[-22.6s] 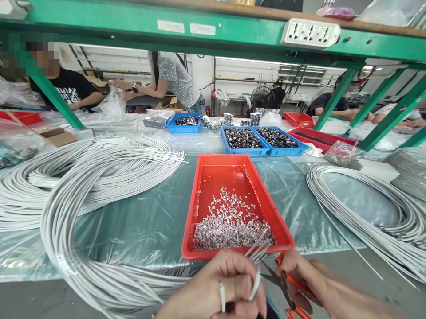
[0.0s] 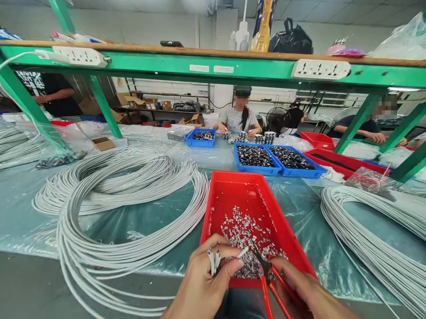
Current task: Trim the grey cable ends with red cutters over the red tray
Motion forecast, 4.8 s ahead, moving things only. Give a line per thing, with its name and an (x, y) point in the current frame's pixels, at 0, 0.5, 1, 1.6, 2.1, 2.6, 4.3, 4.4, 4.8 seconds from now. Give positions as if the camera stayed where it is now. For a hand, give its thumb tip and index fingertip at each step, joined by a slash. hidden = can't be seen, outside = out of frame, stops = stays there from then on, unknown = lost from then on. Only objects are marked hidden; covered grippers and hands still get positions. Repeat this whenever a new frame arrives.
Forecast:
red-handled cutters: hidden (278, 284) (273, 279) (262, 239) (279, 246) (279, 247) hidden hidden (262, 243)
bunch of grey cables: (218, 259) (223, 268) (218, 265) (231, 271) (229, 279) (229, 289) (214, 275) (209, 270) (227, 271)
left hand: (238, 256)/(247, 257) (248, 268)/(250, 263) (233, 266)/(231, 289) (251, 277)/(253, 290) (255, 278)/(258, 293) (251, 284)/(262, 289) (222, 279)/(223, 288) (225, 271)/(225, 292) (248, 276)/(250, 282)

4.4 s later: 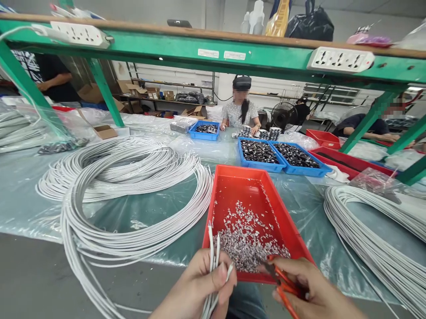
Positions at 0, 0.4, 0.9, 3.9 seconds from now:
red-handled cutters: hidden (271, 240) (284, 266) (275, 260)
bunch of grey cables: (216, 264) (234, 266) (240, 269) (225, 285)
left hand: (233, 266)/(232, 286) (256, 272)/(256, 278) (256, 280)/(254, 312) (251, 286)/(255, 304)

